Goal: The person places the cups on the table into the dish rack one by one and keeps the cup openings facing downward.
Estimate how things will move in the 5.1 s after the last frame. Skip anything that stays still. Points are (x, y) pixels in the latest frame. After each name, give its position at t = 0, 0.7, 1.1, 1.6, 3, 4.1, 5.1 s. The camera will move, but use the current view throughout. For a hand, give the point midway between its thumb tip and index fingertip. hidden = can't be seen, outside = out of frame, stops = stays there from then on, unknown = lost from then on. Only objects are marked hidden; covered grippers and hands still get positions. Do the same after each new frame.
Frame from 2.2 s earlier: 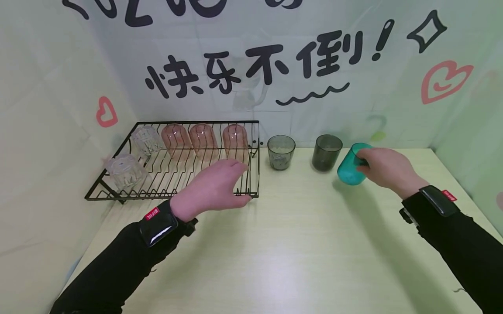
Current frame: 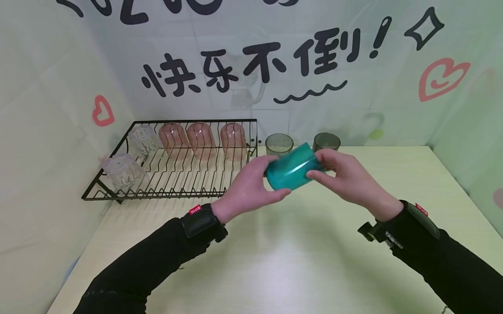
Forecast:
teal cup: (292, 168) (271, 156) (248, 145) (227, 152) (161, 168) (160, 175) (154, 171)
left hand: (280, 174) (257, 161) (236, 151) (213, 156) (158, 167) (155, 167) (166, 159)
right hand: (303, 172) (321, 167) (328, 174) (326, 185) (343, 197) (341, 201) (340, 200)

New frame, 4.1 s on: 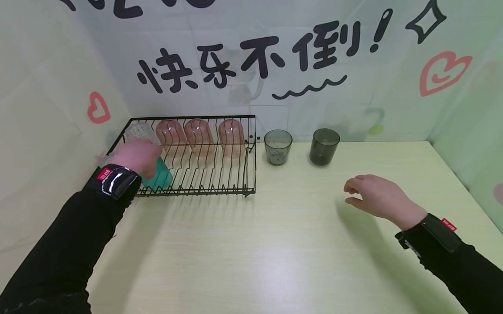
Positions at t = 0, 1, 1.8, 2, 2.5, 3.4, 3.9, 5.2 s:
dark gray cup: (324, 147) (324, 147) (324, 147) (324, 147) (324, 147) (324, 147) (322, 147) (309, 151)
left hand: (153, 165) (163, 157) (209, 159) (221, 167) (240, 184) (247, 189) (247, 190) (255, 169)
right hand: (341, 198) (340, 197) (339, 188) (337, 184) (330, 167) (317, 148) (316, 152) (316, 159)

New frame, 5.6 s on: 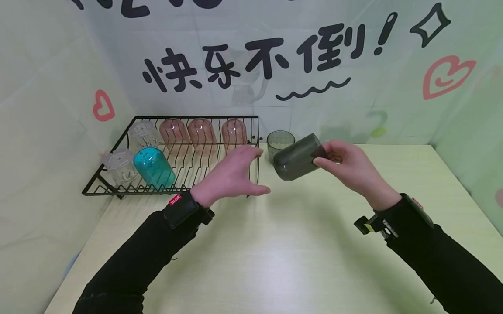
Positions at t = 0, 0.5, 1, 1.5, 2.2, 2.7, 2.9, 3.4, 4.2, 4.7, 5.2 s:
dark gray cup: (299, 158) (288, 162) (284, 159) (269, 155) (232, 149) (210, 156) (204, 161) (195, 164) (193, 168) (193, 167) (189, 166)
left hand: (262, 171) (272, 171) (272, 162) (257, 157) (222, 152) (202, 157) (196, 159) (191, 163) (192, 162) (194, 160) (204, 154)
right hand: (310, 162) (300, 165) (297, 163) (299, 165) (312, 173) (317, 181) (318, 184) stops

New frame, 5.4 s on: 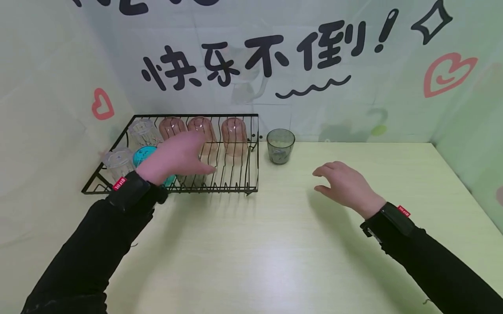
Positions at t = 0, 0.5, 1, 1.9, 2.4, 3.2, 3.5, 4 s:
light smoky glass cup: (281, 147) (281, 147) (281, 147) (285, 150) (296, 151) (291, 155) (290, 153) (268, 150)
left hand: (210, 157) (233, 170) (250, 179) (262, 184) (260, 178) (276, 165) (273, 158) (254, 150)
right hand: (311, 183) (297, 167) (283, 154) (284, 161) (297, 162) stops

